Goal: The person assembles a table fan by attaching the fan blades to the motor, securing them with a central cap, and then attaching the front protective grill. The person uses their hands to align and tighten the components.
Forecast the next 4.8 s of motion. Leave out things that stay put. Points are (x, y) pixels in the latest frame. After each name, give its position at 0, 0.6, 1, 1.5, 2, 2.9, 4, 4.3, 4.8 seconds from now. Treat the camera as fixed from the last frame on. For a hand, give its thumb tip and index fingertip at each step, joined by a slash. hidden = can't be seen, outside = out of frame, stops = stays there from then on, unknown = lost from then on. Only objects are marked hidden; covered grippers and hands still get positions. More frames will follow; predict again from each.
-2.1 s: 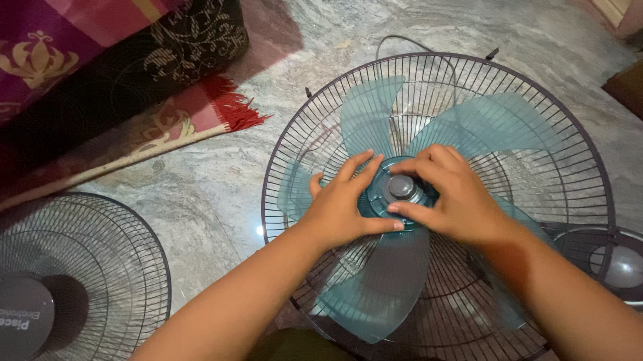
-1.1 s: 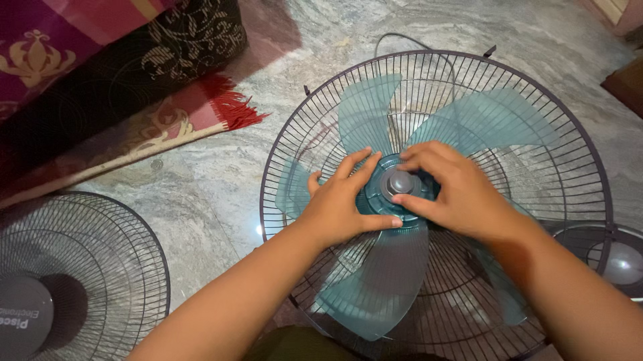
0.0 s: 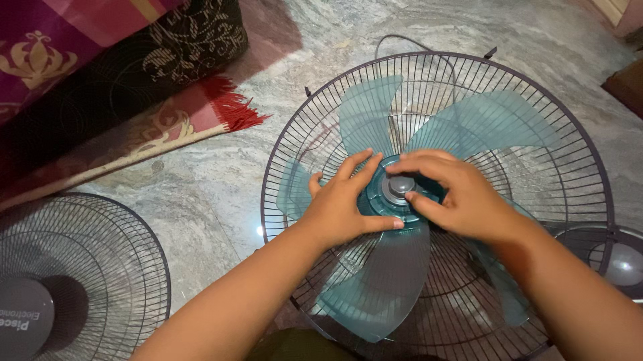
right hand: (408, 199)/(395, 172) (401, 206)/(399, 160) (398, 209)/(397, 172) (397, 204)/(394, 160) (395, 205)/(395, 169) (391, 204)/(398, 144) (390, 207)/(397, 144) (396, 205)/(396, 144) (392, 201)/(398, 147)

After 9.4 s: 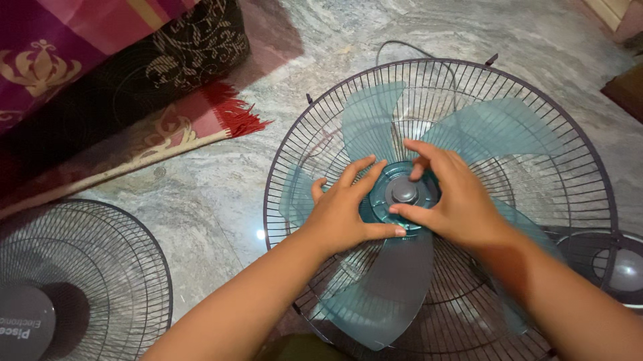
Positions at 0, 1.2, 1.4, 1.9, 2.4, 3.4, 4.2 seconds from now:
left hand: (401, 241)/(381, 164) (400, 241)/(380, 163) (400, 241)/(380, 163) (400, 241)/(381, 163) (400, 242)/(383, 164) (387, 250)/(386, 169) (390, 248)/(386, 168)
right hand: (398, 212)/(408, 144) (407, 212)/(406, 180) (393, 212)/(418, 177) (392, 210)/(416, 179) (393, 216)/(412, 175) (402, 225)/(402, 192) (408, 220)/(398, 190)

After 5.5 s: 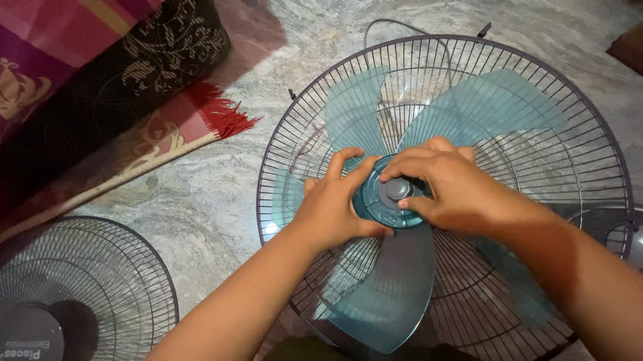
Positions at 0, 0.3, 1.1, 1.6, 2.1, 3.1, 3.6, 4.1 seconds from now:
right hand: (400, 214)/(381, 181) (390, 208)/(400, 178) (403, 204)/(380, 183) (399, 201)/(388, 174) (389, 207)/(392, 173) (410, 205)/(378, 179) (384, 201)/(403, 175) (406, 201)/(385, 200)

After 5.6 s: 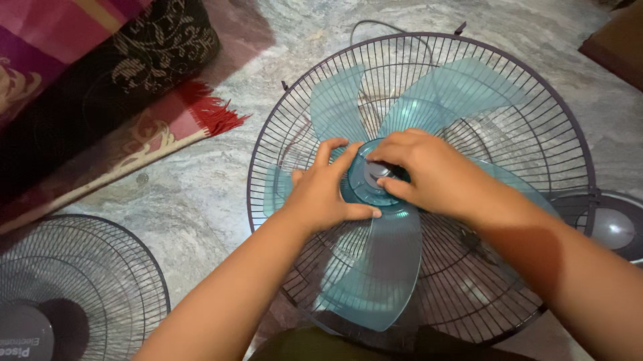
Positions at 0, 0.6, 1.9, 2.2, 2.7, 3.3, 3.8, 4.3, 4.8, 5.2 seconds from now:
small gray blade cap: (378, 172) (379, 165) (394, 186) stops
front fan grill with gray logo disc: (17, 340) (17, 340) (17, 340) (17, 340) (17, 340) outside (53, 346) (66, 345) (86, 338) (84, 332)
left hand: (376, 224)/(359, 144) (380, 216)/(356, 143) (225, 255)/(184, 197) (181, 259)/(124, 213) (60, 324)/outside outside outside outside outside outside
right hand: (380, 186)/(369, 159) (390, 176)/(384, 145) (240, 266)/(213, 216) (177, 284)/(133, 241) (104, 286)/(76, 252) (99, 292)/(83, 265) (124, 253)/(126, 221) (133, 246)/(144, 232) (130, 242)/(155, 236) (107, 222)/(145, 228)

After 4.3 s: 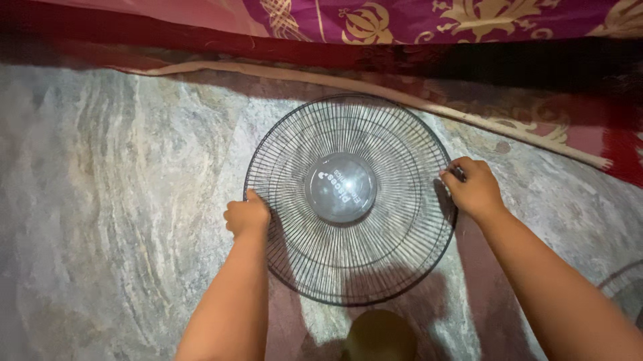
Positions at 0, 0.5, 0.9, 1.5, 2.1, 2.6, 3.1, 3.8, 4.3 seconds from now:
front fan grill with gray logo disc: (342, 190) (353, 198) (364, 197) (432, 192) (579, 201) outside outside outside outside
left hand: (250, 191)/(236, 209) (252, 196)/(246, 212) (267, 187)/(265, 197) (315, 165)/(324, 182) (406, 139)/(405, 144) (543, 152)/(519, 116) outside outside outside
right hand: (441, 173)/(452, 168) (454, 173)/(476, 187) (491, 155)/(490, 179) (639, 180)/(641, 215) outside outside outside outside outside

